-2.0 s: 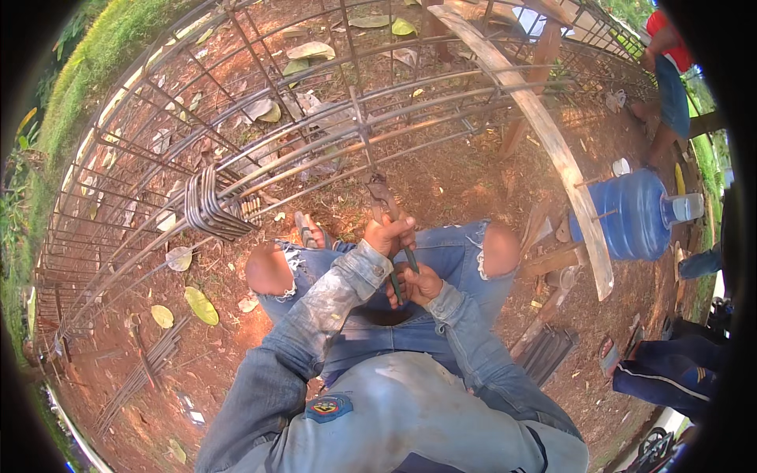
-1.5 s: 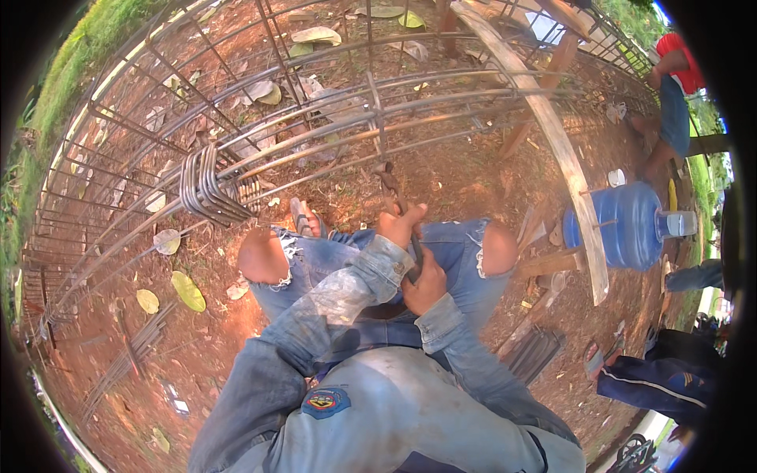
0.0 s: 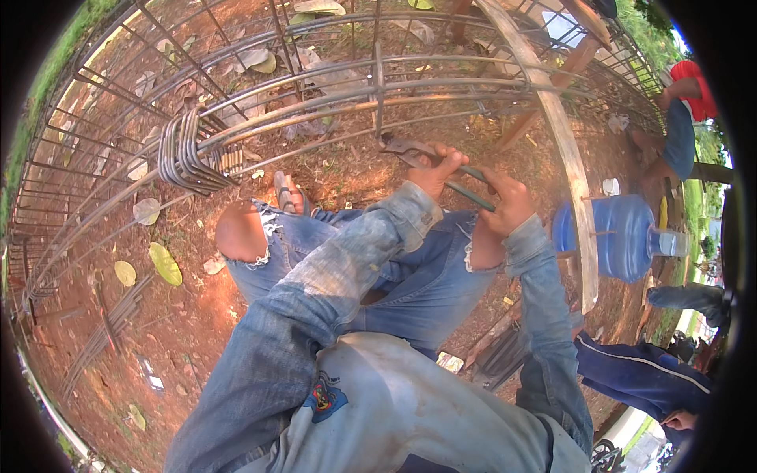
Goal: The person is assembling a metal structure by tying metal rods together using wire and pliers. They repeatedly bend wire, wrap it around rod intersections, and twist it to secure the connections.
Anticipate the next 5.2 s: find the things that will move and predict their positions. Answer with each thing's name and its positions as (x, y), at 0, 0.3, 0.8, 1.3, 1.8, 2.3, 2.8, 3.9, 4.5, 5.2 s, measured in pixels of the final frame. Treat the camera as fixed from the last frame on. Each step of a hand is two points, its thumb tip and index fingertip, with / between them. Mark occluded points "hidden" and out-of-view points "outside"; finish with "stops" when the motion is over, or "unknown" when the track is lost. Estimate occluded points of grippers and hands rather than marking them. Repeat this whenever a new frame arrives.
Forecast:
long pliers with green handles: (435, 166) (434, 175) (405, 215) (425, 194) (431, 177) (435, 174) (439, 171) (377, 217) (389, 222) (392, 212)
left hand: (456, 155)/(442, 153) (453, 165)/(439, 161) (405, 178)/(414, 198) (418, 154)/(432, 173) (362, 134)/(349, 120) (388, 125)/(370, 130) (385, 127)/(369, 133) (344, 195)/(354, 198) (365, 151)/(370, 172) (390, 141)/(377, 158)
right hand: (483, 207)/(479, 166) (472, 216)/(468, 182) (425, 267)/(397, 255) (447, 232)/(465, 202) (466, 207)/(478, 181) (475, 213)/(482, 176) (479, 204)/(483, 168) (376, 240)/(359, 251) (362, 261)/(401, 224) (368, 242)/(397, 215)

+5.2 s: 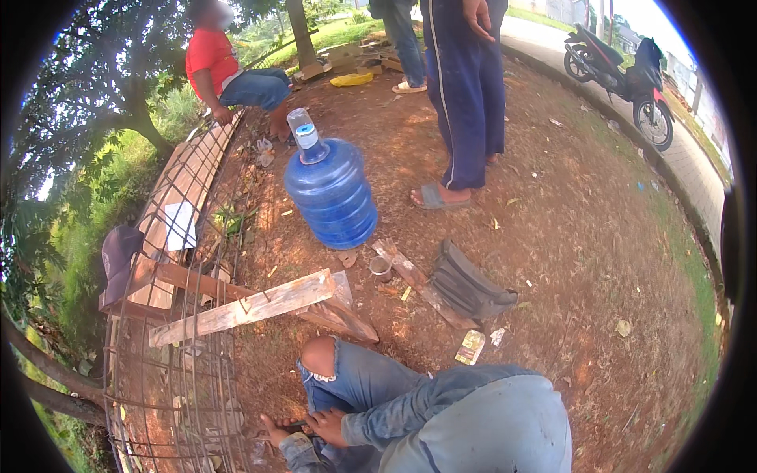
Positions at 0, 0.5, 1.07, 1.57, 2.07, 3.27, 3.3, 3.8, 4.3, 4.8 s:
long pliers with green handles: (290, 428) (295, 435) (308, 438) (316, 431) (298, 434) (342, 426) (341, 423) (350, 441) stops
left hand: (255, 413)/(271, 419) (270, 432)/(283, 428) (282, 436)/(290, 432) (289, 421)/(299, 430) (290, 425)/(297, 428) outside outside outside (209, 455)/(205, 462) (208, 457)/(205, 462)
right hand: (328, 436)/(308, 414) (324, 441)/(315, 433) (328, 439)/(333, 450) (352, 446)/(326, 426) (333, 436)/(341, 444) (376, 434)/(367, 432) (375, 429)/(366, 426) (248, 436)/(236, 425) (201, 435)/(209, 427) (203, 440)/(205, 432)

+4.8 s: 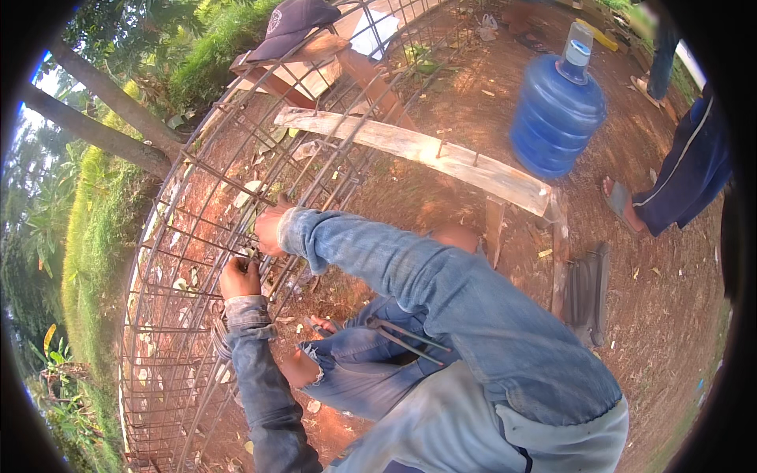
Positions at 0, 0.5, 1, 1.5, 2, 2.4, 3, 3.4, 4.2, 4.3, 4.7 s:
bunch of rectangular steel stirrups: (221, 337) (221, 337) (221, 337) (221, 337) (221, 337) (229, 342) (216, 381) (189, 427) (204, 407) (206, 405) (186, 428)
left hand: (254, 263)/(247, 265) (258, 262)/(251, 263) (258, 266)/(253, 267) (249, 267)/(241, 266) (367, 335)/(367, 326) (250, 345)/(206, 309) (227, 387)/(201, 361) (224, 405)/(183, 375) (228, 391)/(201, 356) (221, 411)/(194, 382) (253, 366)/(204, 319)
right hand: (265, 246)/(273, 237) (356, 182)/(368, 152) (345, 169)/(339, 161) (360, 180)/(365, 151) (376, 362)/(362, 349) (389, 337)/(374, 332) (401, 337)/(388, 330) (398, 334)/(384, 328) (375, 345)/(360, 337) (375, 345)/(362, 338) (406, 338)/(390, 333)

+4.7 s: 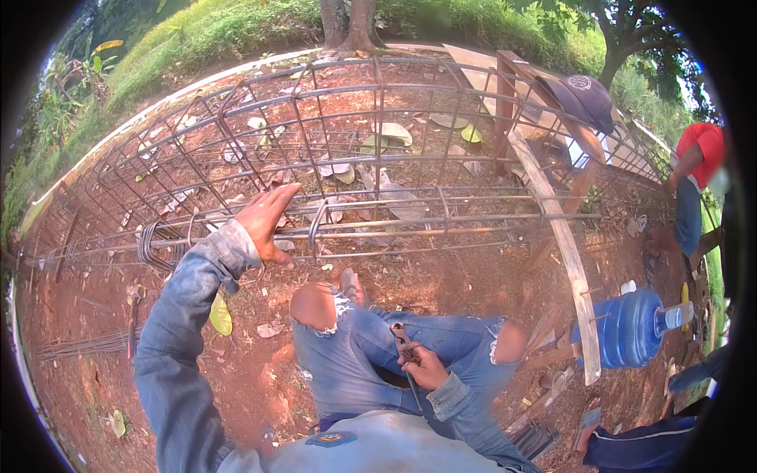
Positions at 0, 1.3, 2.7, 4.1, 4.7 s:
left hand: (290, 267)/(297, 185) (311, 302)/(327, 311) (281, 248)/(283, 181) (320, 246)/(328, 191) (275, 266)/(262, 256)
right hand: (407, 365)/(400, 349) (343, 344)/(344, 316) (331, 234)/(392, 174) unknown

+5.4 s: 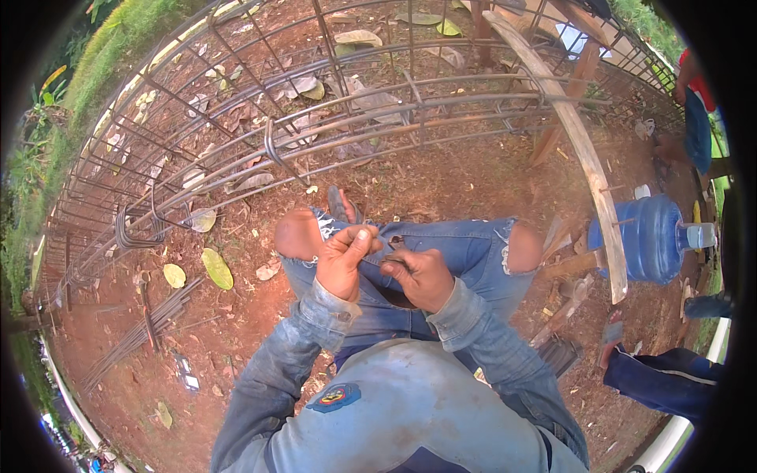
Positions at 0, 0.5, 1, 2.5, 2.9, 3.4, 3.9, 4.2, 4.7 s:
thin tie wire: (381, 250) (323, 203) (325, 252) (292, 154) (297, 156) (293, 158) stops
left hand: (361, 233)/(372, 232) (309, 207)/(323, 207) (320, 228)/(314, 225) (284, 160)/(285, 142) stops
right hand: (380, 271)/(383, 270) (410, 284)/(391, 232) (336, 263)/(333, 278) (298, 160)/(294, 153) (304, 160)/(298, 151) (294, 172)/(297, 163) (288, 168)/(289, 160) (285, 170)/(287, 166) (284, 164)/(288, 161)

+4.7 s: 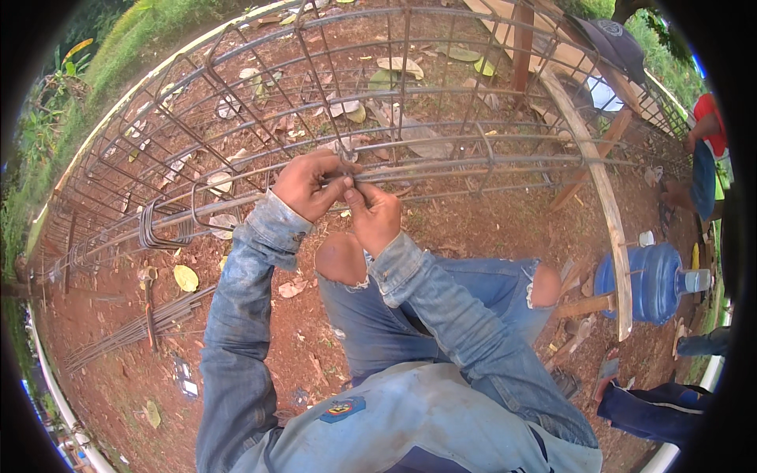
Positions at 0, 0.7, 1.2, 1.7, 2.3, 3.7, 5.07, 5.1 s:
left hand: (352, 183)/(351, 169) (321, 184)/(335, 135) (315, 183)/(333, 141) (304, 175)/(321, 162) (304, 171)/(314, 167) (328, 201)/(331, 170) (348, 192)/(334, 173) (350, 195)/(337, 170)

